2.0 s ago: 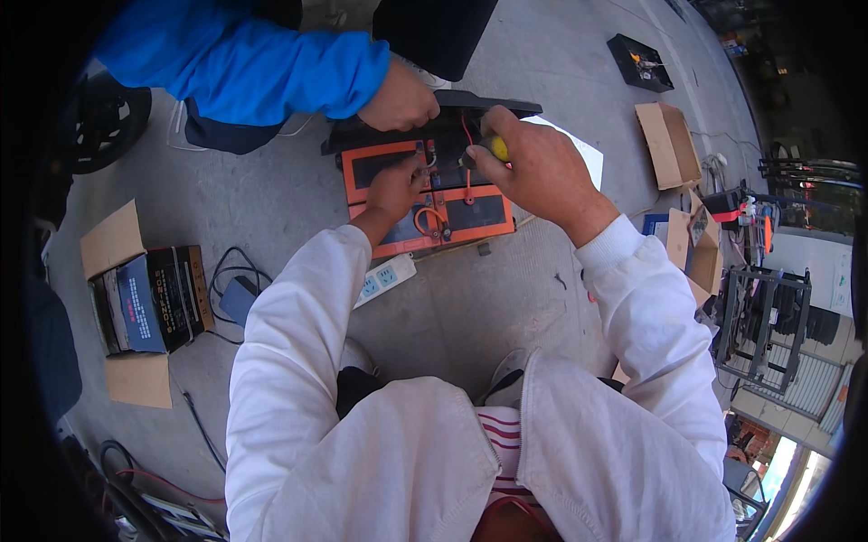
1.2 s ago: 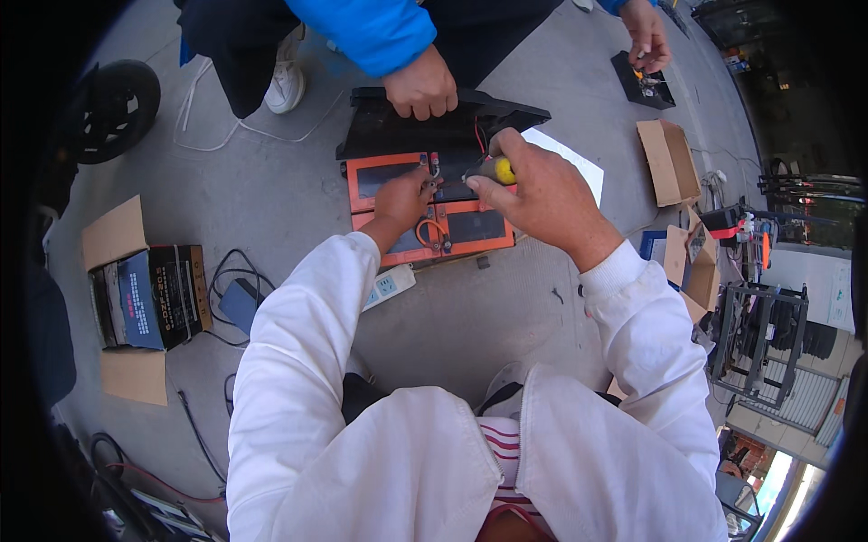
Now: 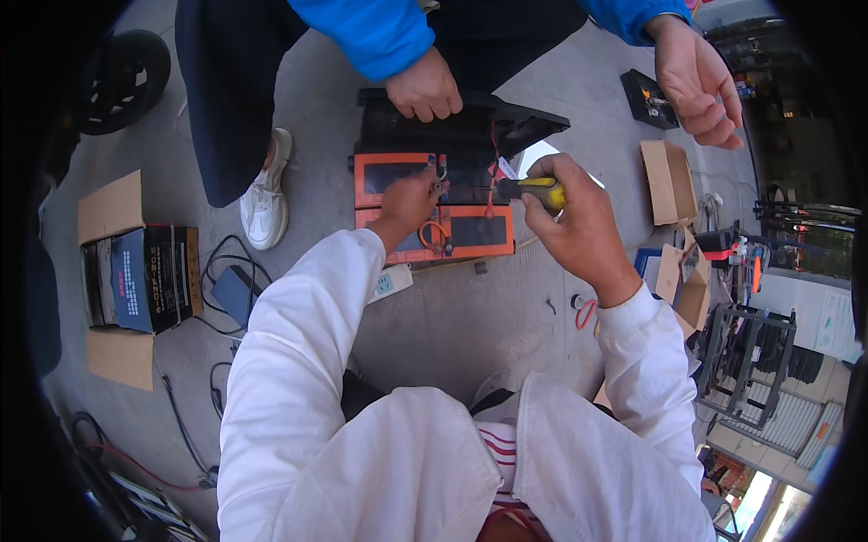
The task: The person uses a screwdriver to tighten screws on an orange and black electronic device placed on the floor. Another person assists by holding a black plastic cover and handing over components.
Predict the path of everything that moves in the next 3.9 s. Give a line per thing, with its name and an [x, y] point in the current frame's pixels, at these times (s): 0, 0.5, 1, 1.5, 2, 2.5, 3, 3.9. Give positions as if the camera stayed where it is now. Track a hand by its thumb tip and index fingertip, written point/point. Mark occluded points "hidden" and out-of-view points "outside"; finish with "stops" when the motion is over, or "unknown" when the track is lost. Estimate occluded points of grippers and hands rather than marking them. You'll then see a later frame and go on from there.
yellow and black screwdriver: [510, 190] [501, 189] [496, 173] [497, 178] [505, 159] [490, 167] [482, 165] [474, 158]
right hand: [525, 201]/[535, 176] [509, 204]/[518, 177] [504, 184]/[507, 154] [504, 191]/[506, 165] [491, 166]/[516, 149] [488, 173]/[501, 150] [481, 165]/[496, 149] [480, 168]/[482, 142]

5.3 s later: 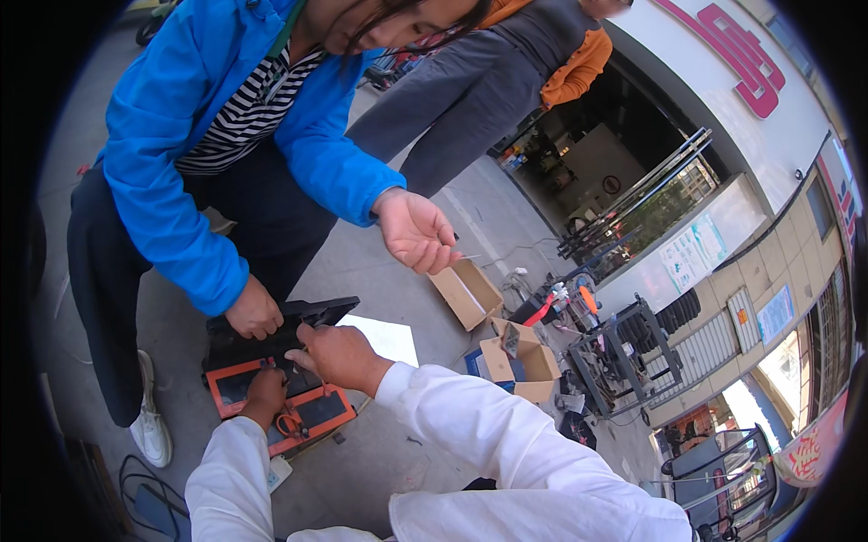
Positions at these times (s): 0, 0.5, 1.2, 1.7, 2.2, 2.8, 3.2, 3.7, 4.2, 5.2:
yellow and black screwdriver: [301, 355] [304, 362] [303, 360] [308, 358] [304, 357] [301, 359] [303, 369] [296, 369] [308, 356] [355, 359]
right hand: [302, 361]/[304, 338] [304, 363]/[309, 343] [308, 355]/[310, 335] [302, 359]/[306, 337] [307, 356]/[311, 334] [294, 368]/[308, 339] [305, 379]/[308, 352] [288, 375]/[302, 359] [291, 347]/[309, 347] [353, 338]/[366, 339]

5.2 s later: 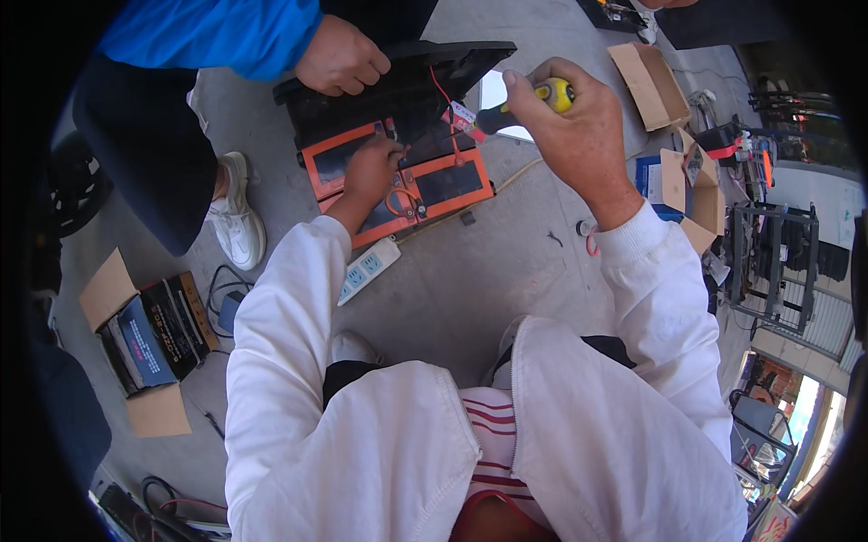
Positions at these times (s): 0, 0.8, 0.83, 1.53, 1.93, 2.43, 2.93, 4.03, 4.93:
yellow and black screwdriver: [496, 118] [611, 201] [613, 206] [594, 204] [490, 164] [479, 157] [486, 158] [447, 175] [443, 150]
red wire with orange sleeve: [450, 111] [450, 111] [450, 111] [426, 115] [417, 123] [420, 131] [404, 115] [391, 122] [402, 128]
left hand: [399, 156]/[398, 152] [393, 164]/[397, 147] [400, 162]/[401, 147] [389, 160]/[391, 158] [382, 161]/[380, 144] [380, 166]/[389, 170] [371, 156]/[381, 148] [358, 147]/[364, 137] [367, 156]/[365, 139]
right hand: [496, 84]/[519, 92] [637, 183]/[635, 191] [640, 186]/[638, 194] [614, 194]/[616, 197] [481, 156]/[505, 151] [475, 139]/[500, 140] [485, 132]/[509, 139] [445, 167]/[478, 160] [437, 134]/[465, 111]

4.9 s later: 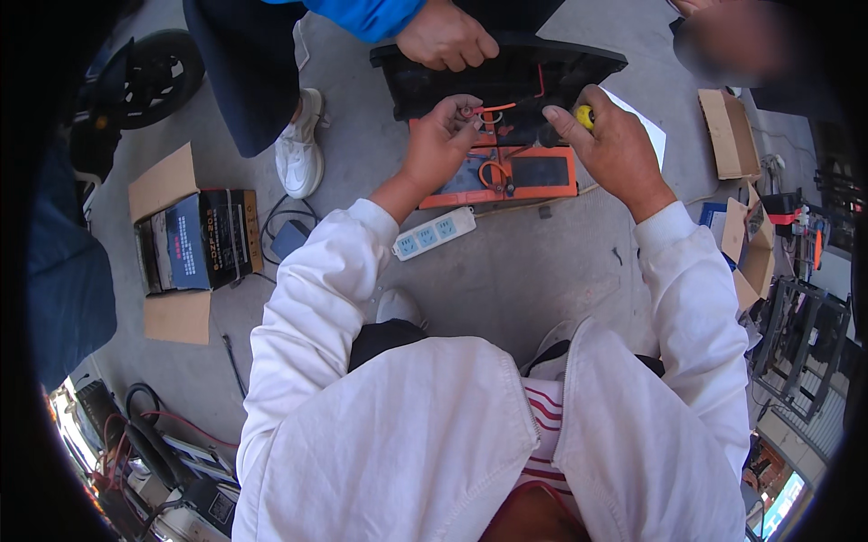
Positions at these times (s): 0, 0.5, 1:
left hand: [476, 120]/[477, 105] [463, 112]/[475, 128] [469, 118]/[469, 119]
right hand: [553, 116]/[579, 105] [551, 133]/[569, 113] [554, 132]/[570, 106]

